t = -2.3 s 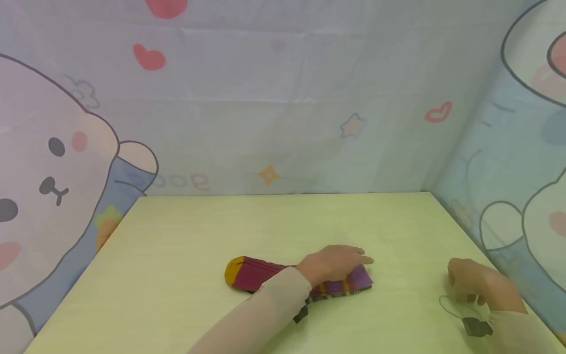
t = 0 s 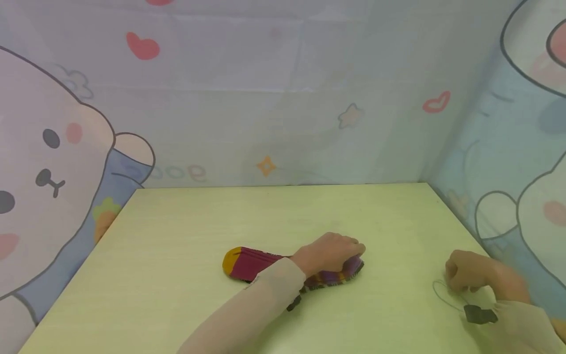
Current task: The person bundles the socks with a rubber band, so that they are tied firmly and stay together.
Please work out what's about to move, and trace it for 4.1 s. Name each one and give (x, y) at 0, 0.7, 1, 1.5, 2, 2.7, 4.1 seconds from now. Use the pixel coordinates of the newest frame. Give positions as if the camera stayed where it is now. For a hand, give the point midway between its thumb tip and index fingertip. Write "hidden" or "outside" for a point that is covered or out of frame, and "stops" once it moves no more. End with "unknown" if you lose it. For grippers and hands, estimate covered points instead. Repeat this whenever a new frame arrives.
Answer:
stack of maroon striped and dark socks: (299, 272) (295, 279) stops
thin rubber band: (449, 296) (444, 290) (444, 289) (416, 247) (399, 232) (371, 235) (332, 250)
left hand: (343, 252) (335, 251) (334, 253) (332, 255) (330, 256) (330, 254) (329, 244)
right hand: (446, 278) (432, 271) (428, 267) (404, 236) (393, 219) (358, 223) (321, 240)

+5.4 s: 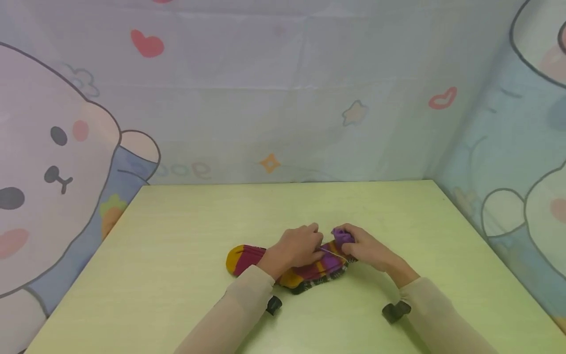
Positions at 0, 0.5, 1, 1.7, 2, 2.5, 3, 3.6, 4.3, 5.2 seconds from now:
thin rubber band: (333, 253) (338, 256) (341, 253) (338, 254) (338, 250) (340, 244) (341, 250) (340, 253) (340, 246) (373, 226)
left hand: (315, 247) (328, 249) (334, 261) (335, 236) (337, 242) (330, 249) (331, 243) (330, 244) (329, 251) (327, 253)
right hand: (332, 237) (331, 237) (332, 234) (331, 229) (329, 227) (332, 237) (333, 245) (334, 244) (337, 240) (356, 206)

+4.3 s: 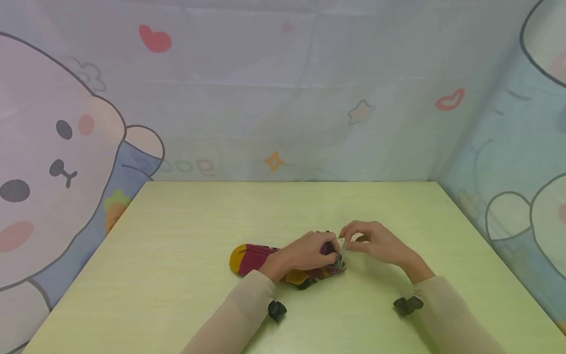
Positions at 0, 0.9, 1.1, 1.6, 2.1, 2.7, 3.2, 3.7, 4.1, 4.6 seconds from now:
thin rubber band: (343, 246) (376, 226) (363, 224) (349, 240) (343, 243) (340, 244) (341, 245) (341, 247) (344, 252) (347, 254)
left hand: (332, 251) (330, 253) (330, 253) (331, 248) (329, 235) (330, 234) (327, 242) (329, 249) (328, 263) (328, 268)
right hand: (340, 240) (360, 207) (348, 211) (333, 232) (329, 240) (329, 236) (329, 241) (336, 248) (341, 250) (347, 251)

